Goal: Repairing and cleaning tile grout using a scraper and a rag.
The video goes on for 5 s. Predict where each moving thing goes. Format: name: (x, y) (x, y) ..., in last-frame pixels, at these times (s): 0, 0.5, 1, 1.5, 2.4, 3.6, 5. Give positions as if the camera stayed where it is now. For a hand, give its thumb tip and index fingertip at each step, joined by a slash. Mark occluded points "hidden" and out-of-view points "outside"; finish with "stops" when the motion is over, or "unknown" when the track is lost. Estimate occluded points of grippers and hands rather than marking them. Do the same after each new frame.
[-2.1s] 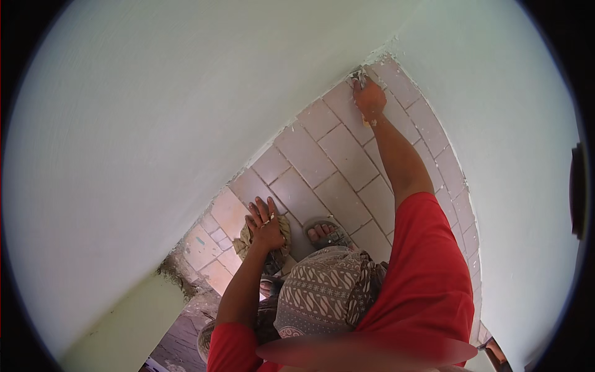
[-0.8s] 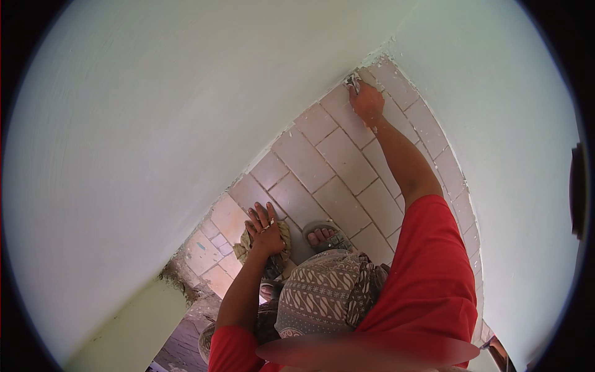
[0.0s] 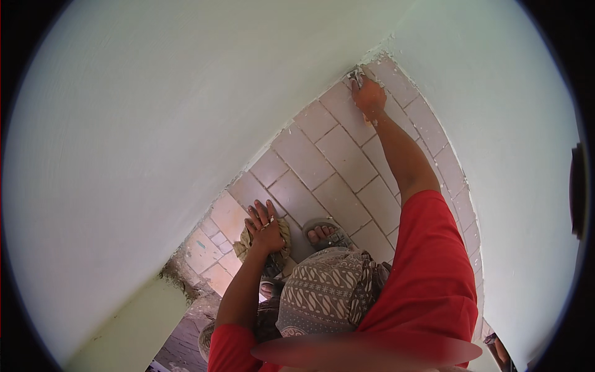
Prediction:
scraper with yellow handle: (359, 78) (351, 86) (348, 90) (340, 96) (321, 111) (300, 195) hidden
khaki rag with printed logo: (260, 244) (260, 244) (260, 244) (260, 244) (260, 244) (277, 263) (343, 208)
right hand: (350, 86)/(358, 81) (342, 94)/(350, 88) (337, 95)/(345, 91) (330, 101)/(336, 97) (324, 110)/(332, 107) (301, 199)/(302, 181) (348, 207)/(358, 174)

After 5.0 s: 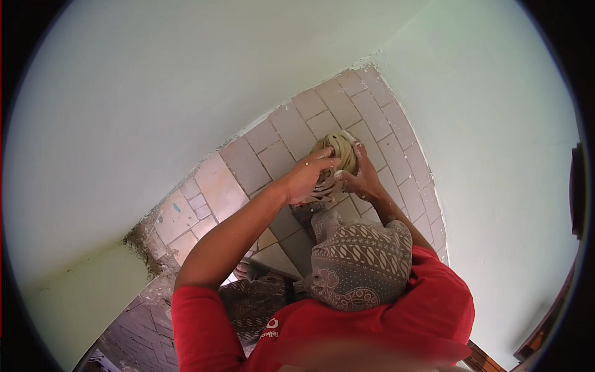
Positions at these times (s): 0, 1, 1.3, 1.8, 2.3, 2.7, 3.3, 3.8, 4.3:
scraper with yellow handle: hidden (297, 187) (297, 187) (297, 187) (300, 179) (274, 192) (233, 223) (204, 281) (190, 292)
khaki rag with printed logo: (333, 166) (353, 131) (370, 118) (322, 145) (330, 141) (333, 151) (281, 158) (283, 160) (245, 209)
left hand: (337, 156)/(335, 152) (289, 212)/(280, 186) (288, 213)/(285, 187) (283, 210)/(282, 187) (299, 195)/(301, 186) (273, 212)/(275, 202) (227, 246)/(232, 235) (206, 307)/(207, 289) (194, 312)/(195, 297)
right hand: (338, 165)/(347, 139) (312, 114)/(313, 105) (368, 83)/(373, 79) (275, 130)/(277, 120) (289, 127)/(292, 114) (330, 110)/(332, 103) (240, 170)/(237, 161) (265, 137)/(272, 135) (251, 155)/(258, 149)

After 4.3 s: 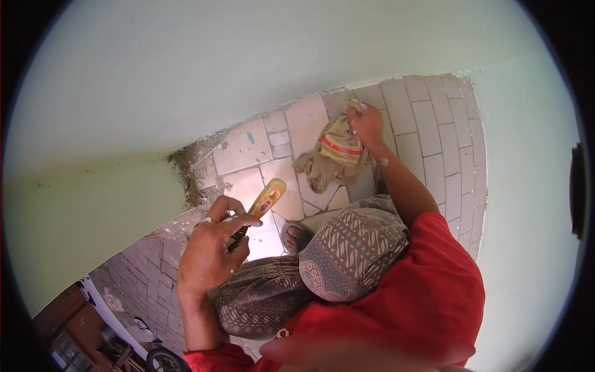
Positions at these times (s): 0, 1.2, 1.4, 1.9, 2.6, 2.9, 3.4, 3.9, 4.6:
scraper with yellow handle: (257, 210) (241, 233) (252, 237) (242, 242) (212, 266) (221, 264) (245, 281) (299, 206) (458, 178)
khaki rag with printed logo: (335, 153) (303, 148) (281, 144) (271, 154) (190, 196) (226, 215) (229, 177) (292, 228) (288, 212)
left hand: (242, 244)/(256, 223) (234, 267)/(245, 245) (240, 276)/(253, 254) (236, 277)/(249, 255) (229, 301)/(234, 281) (236, 300)/(242, 278) (252, 313)/(261, 292) (273, 223)/(287, 204) (280, 216)/(299, 191)
right hand: (347, 110)/(352, 109) (330, 109)/(336, 103) (288, 120)/(293, 112) (304, 117)/(321, 105) (214, 179)/(201, 159) (236, 213)/(224, 203) (256, 175)/(248, 153) (294, 148)/(293, 132) (453, 186)/(456, 180)

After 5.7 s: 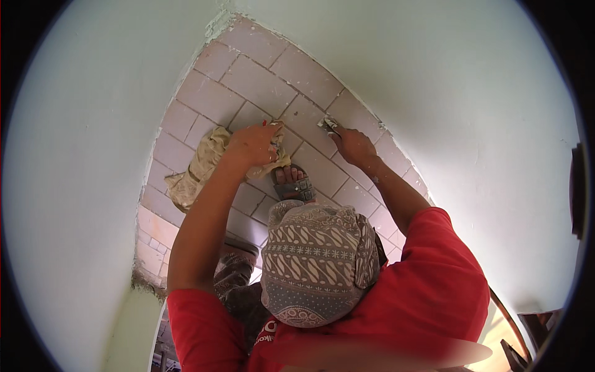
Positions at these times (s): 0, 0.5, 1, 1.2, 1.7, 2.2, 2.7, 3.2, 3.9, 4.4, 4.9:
scraper with yellow handle: (331, 126) (330, 102) (339, 100) (335, 103) (360, 130) (354, 147) (391, 240) (397, 215) (391, 233) (423, 208) (420, 203)
khaki rag with printed logo: (212, 166) (236, 157) (236, 157) (236, 157) (236, 157) (236, 157) (236, 157) (236, 157) (295, 203) (386, 232) (361, 235)
left hand: (274, 156)/(273, 135) (282, 160)/(281, 106) (287, 162)/(288, 106) (285, 161)/(285, 106) (281, 161)/(280, 105) (254, 158)/(274, 109) (333, 158)/(347, 122) unknown
right hand: (334, 136)/(337, 134) (333, 115)/(335, 113) (336, 108)/(339, 105) (332, 109)/(335, 108) (352, 139)/(356, 129) (352, 155)/(352, 148) (388, 252)/(387, 245) (397, 229)/(393, 219) (385, 241)/(388, 233) (420, 211)/(420, 208) (416, 209)/(416, 205)

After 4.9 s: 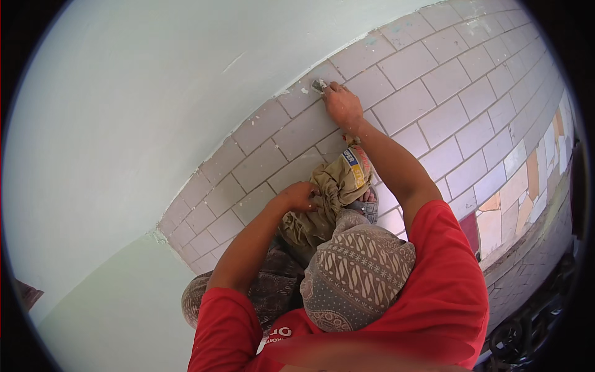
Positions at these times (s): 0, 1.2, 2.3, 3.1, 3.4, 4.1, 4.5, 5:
scraper with yellow handle: (322, 86) (320, 92) (320, 80) (328, 98) (330, 78) (325, 80) (310, 96) (320, 96)
left hand: (314, 211)/(318, 194) (311, 202)/(302, 144) (314, 199)/(304, 141) unknown
right hand: (329, 95)/(327, 90) (326, 97)/(327, 97) (328, 86)/(329, 87) (328, 105)/(329, 97) (330, 83)/(335, 76) (322, 90)/(325, 84) (311, 101)/(314, 96) (323, 98)/(324, 91)

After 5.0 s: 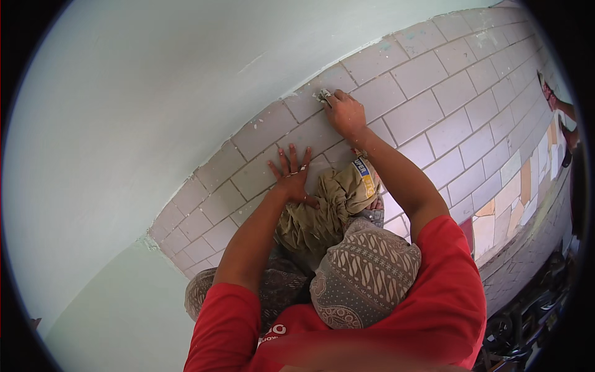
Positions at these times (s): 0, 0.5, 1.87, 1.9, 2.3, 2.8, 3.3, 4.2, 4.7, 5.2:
scraper with yellow handle: (325, 98) (316, 96) (386, 41) (382, 43) (395, 41) (391, 41) (385, 43) (363, 51) (369, 49) (360, 52)
right hand: (329, 100)/(330, 93) (319, 101)/(319, 95) (381, 45)/(387, 43) (382, 45)/(388, 44) (390, 44)/(395, 46) (387, 46)/(392, 44) (383, 49)/(387, 48) (360, 54)/(366, 51) stops

